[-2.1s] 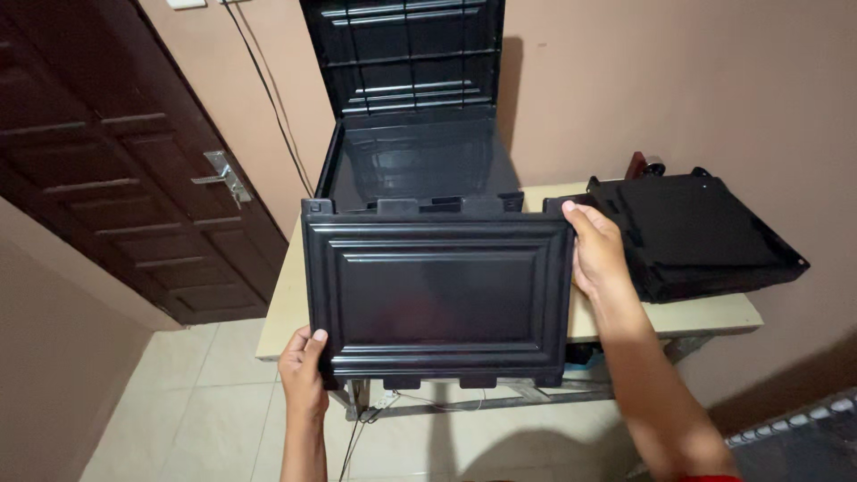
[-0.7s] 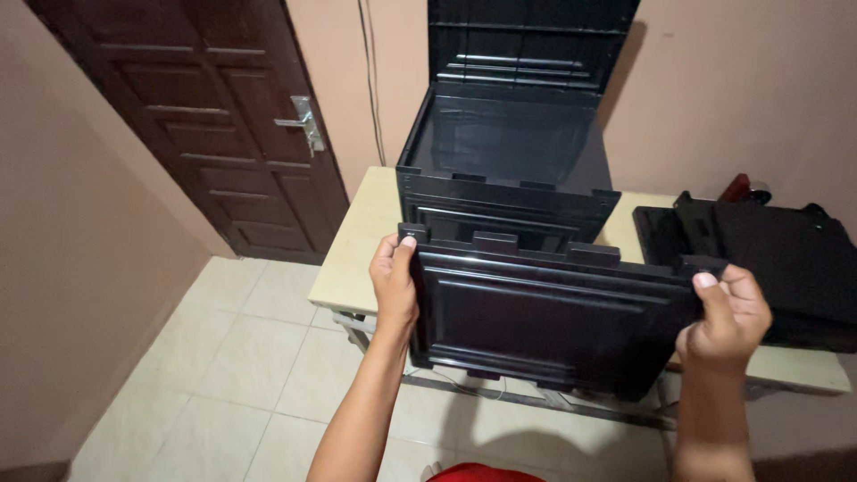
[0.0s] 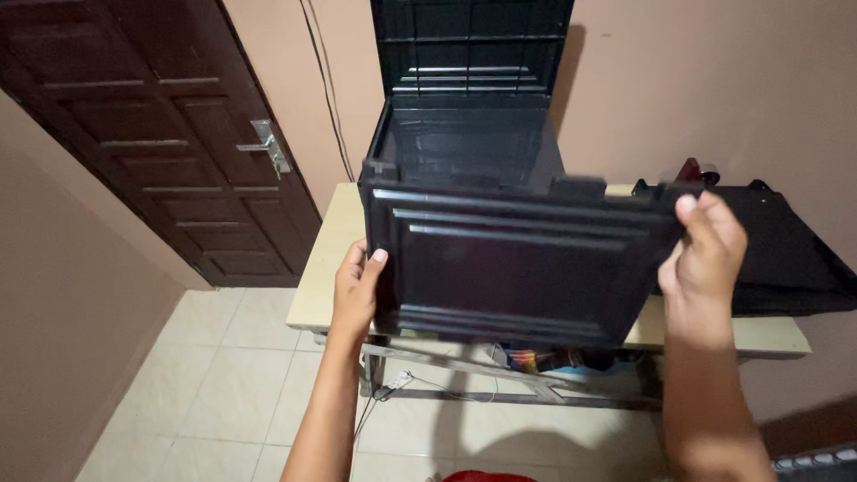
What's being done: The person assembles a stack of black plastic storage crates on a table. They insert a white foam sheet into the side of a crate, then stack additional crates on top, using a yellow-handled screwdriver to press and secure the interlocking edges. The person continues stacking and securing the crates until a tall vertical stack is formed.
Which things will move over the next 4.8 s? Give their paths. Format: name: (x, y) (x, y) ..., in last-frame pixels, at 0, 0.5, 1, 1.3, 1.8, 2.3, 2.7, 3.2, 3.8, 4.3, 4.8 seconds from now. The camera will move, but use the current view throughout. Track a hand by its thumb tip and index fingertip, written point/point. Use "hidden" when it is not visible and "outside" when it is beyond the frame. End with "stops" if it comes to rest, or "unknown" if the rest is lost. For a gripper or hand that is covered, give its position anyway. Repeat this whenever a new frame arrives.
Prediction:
black ridged panel with tabs: (512, 268) (465, 128) (480, 81) (485, 83) (489, 89) (490, 94) (483, 100) (505, 106) (515, 110) (504, 114) (490, 122)
left hand: (381, 250)/(387, 240) (327, 148)/(330, 143) (350, 87)/(354, 83) (357, 92)/(360, 88) (363, 91)/(366, 86) (364, 126)/(367, 121) (363, 167)/(364, 159) (376, 173)/(378, 164) (378, 176)/(381, 167) (375, 176)/(376, 168) (369, 177)/(372, 166)
right hand: (684, 205)/(683, 195) (623, 133)/(623, 102) (613, 132)/(623, 99) (611, 138)/(621, 105) (612, 143)/(621, 112) (602, 168)/(601, 156) (589, 186)/(590, 168) (602, 190)/(603, 174) (608, 188)/(605, 176) (604, 188)/(604, 176) (601, 190)/(594, 182)

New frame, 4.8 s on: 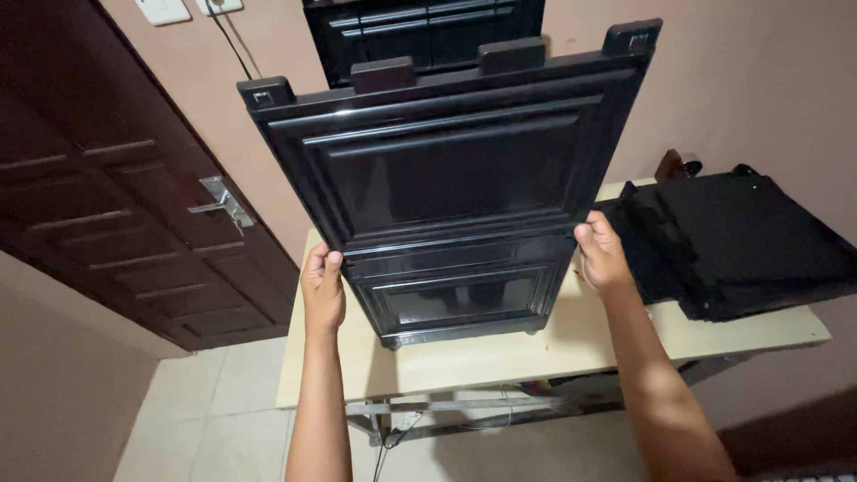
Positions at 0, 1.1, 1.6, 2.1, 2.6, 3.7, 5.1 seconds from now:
black ridged panel with tabs: (455, 171) (429, 185) (448, 175) (442, 170) (442, 171) (446, 170) (462, 175)
yellow-handled screwdriver: hidden (606, 294) (607, 311) (602, 321) (592, 313) (599, 303) (634, 310)
left hand: (335, 253)/(338, 239) (326, 257)/(329, 241) (361, 259)/(291, 240) (592, 150)/(603, 39) (594, 135)/(608, 28) (590, 131)/(613, 39) (603, 122)/(620, 50)
right hand: (581, 229)/(573, 221) (612, 316)/(617, 295) (613, 318)/(610, 307) (614, 350)/(605, 316) (608, 347)/(595, 307) (622, 320)/(598, 308) (605, 313)/(616, 294)

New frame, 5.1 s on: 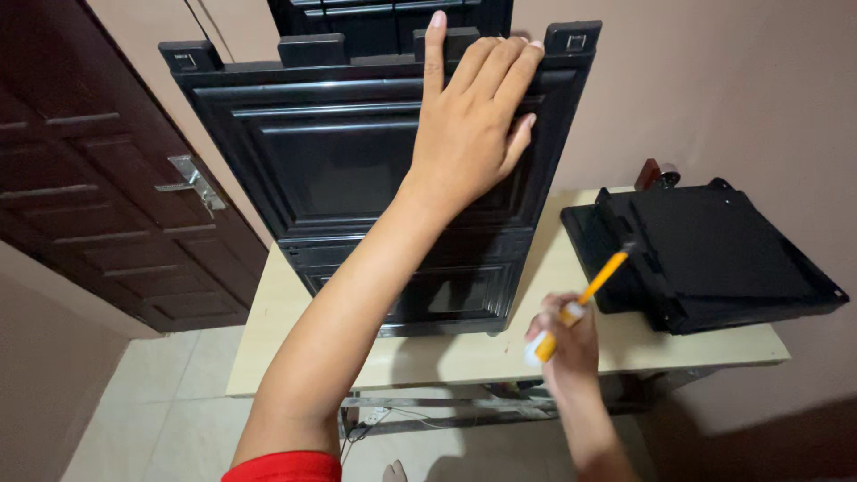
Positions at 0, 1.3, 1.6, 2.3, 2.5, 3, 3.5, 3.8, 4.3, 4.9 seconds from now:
black ridged panel with tabs: (391, 161) (400, 159) (404, 162) (446, 164) (440, 162) (430, 171) (434, 174) (432, 167) (425, 170) (413, 165)
yellow-handled screwdriver: (576, 309) (556, 235) (556, 244) (463, 317) (336, 361) (252, 351) (281, 342) (372, 343) (542, 259) (565, 252)
left hand: (529, 114)/(537, 38) (501, 117)/(534, 39) (417, 165)/(410, 80) (303, 241)/(299, 222) (298, 241)/(293, 223) (293, 245)/(289, 229) (297, 245)/(294, 233) (303, 246)/(299, 231) (312, 256)/(293, 232) (311, 253)/(292, 232)
right hand: (541, 311)/(556, 292) (529, 240)/(541, 216) (534, 243)/(549, 222) (479, 307)/(484, 302) (373, 363)/(376, 339) (313, 352)/(316, 332) (329, 351)/(339, 323) (405, 343)/(410, 331) (542, 244)/(566, 221) (547, 247)/(559, 230)

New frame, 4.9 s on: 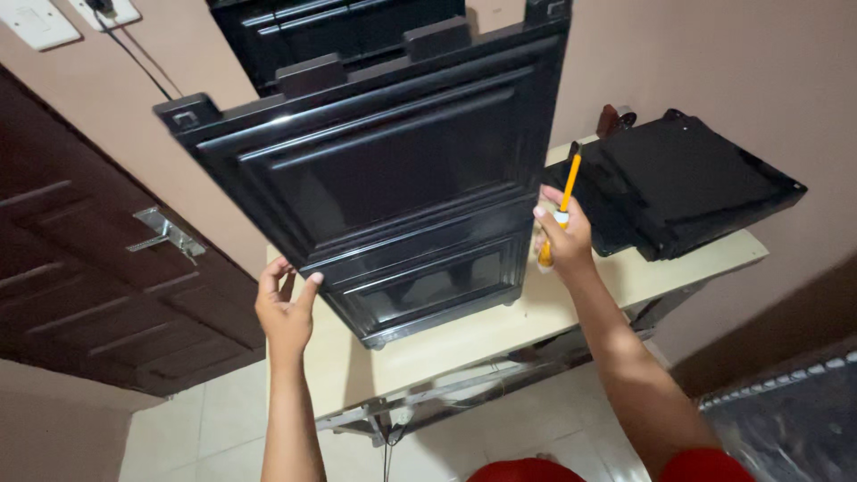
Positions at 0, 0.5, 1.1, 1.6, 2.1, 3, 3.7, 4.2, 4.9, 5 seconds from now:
black ridged panel with tabs: (395, 167) (373, 174) (366, 182) (381, 180) (439, 165) (460, 162) (512, 99) (509, 102) (500, 98) (500, 98)
black plastic crate unit: (431, 284) (431, 284) (431, 284) (431, 284) (436, 287) (421, 283) (401, 252) (421, 246) (427, 237) (427, 237)
yellow-handled screwdriver: (562, 216) (576, 271) (568, 265) (590, 267) stops
left hand: (316, 277)/(292, 261) (306, 282)/(280, 265) (308, 283)/(280, 264) (307, 284)/(286, 266) (299, 220)/(310, 205) (326, 163)/(311, 140) (338, 248)/(279, 244) (380, 285)/(313, 280) (404, 316)/(347, 312) (404, 316)/(348, 313)
right hand: (540, 216)/(546, 198) (580, 279)/(574, 266) (577, 274)/(565, 259) (534, 281)/(546, 255) (452, 301)/(493, 268) (409, 280)/(457, 259) (509, 200)/(495, 196) (507, 196)/(489, 191) (672, 198)/(693, 202) (680, 198)/(714, 199)

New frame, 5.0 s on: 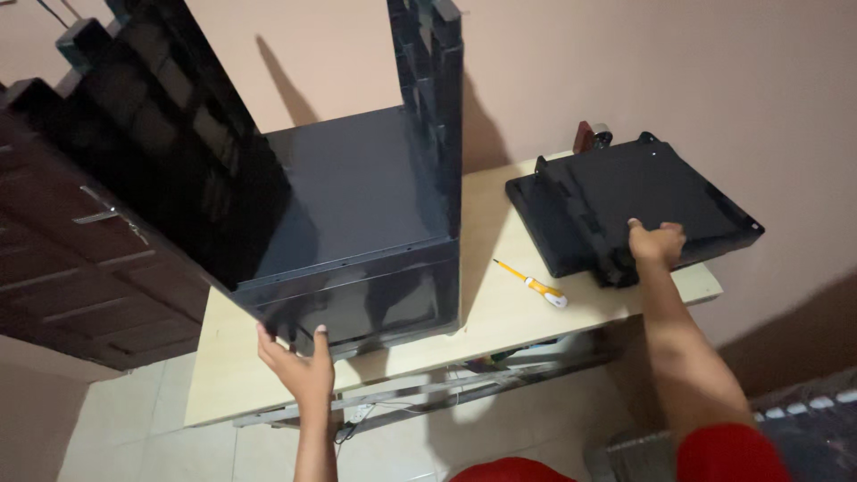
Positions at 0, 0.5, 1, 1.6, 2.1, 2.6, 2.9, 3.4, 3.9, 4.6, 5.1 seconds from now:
flat black plastic panel: (656, 201) (653, 207) (646, 205) (650, 214) (424, 394) (304, 448) (290, 450) (300, 480) (354, 421) (366, 463) outside
left hand: (321, 329)/(258, 323) (325, 334)/(257, 325) (328, 333)/(251, 331) (329, 340)/(256, 333) (366, 462)/(360, 419) outside/(263, 463) (229, 456)/(236, 433) (240, 434)/(250, 402) (238, 441)/(265, 409) (238, 453)/(239, 424) outside/(228, 425)
right hand: (631, 223)/(665, 227) (655, 241)/(728, 224) (700, 202)/(732, 223) (723, 281)/(720, 267) (549, 416)/(542, 388) (464, 420)/(452, 401) (449, 398)/(468, 346) (426, 372)/(425, 346) (498, 350)/(499, 335) (549, 390)/(486, 348) (480, 455)/(476, 381)

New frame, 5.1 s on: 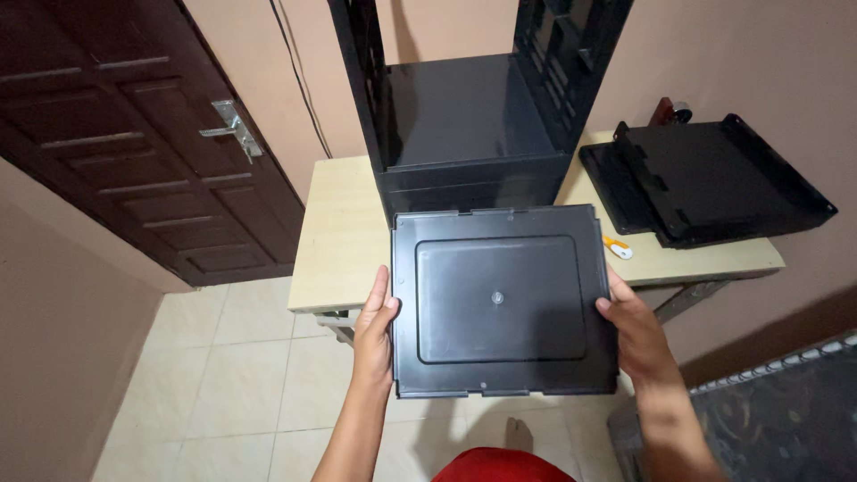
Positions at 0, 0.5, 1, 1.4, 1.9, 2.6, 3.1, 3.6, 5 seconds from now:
flat black plastic panel: (499, 301) (503, 308) (520, 296) (523, 271) (531, 75) outside outside outside (480, 21)
left hand: (395, 297)/(387, 264) (413, 312)/(422, 286) (539, 394)/(540, 355) (486, 270)/(433, 205) outside outside outside outside outside
right hand: (599, 300)/(589, 259) (587, 295)/(598, 259) (536, 362)/(543, 344) (633, 290)/(625, 263) (686, 41)/outside outside outside outside outside

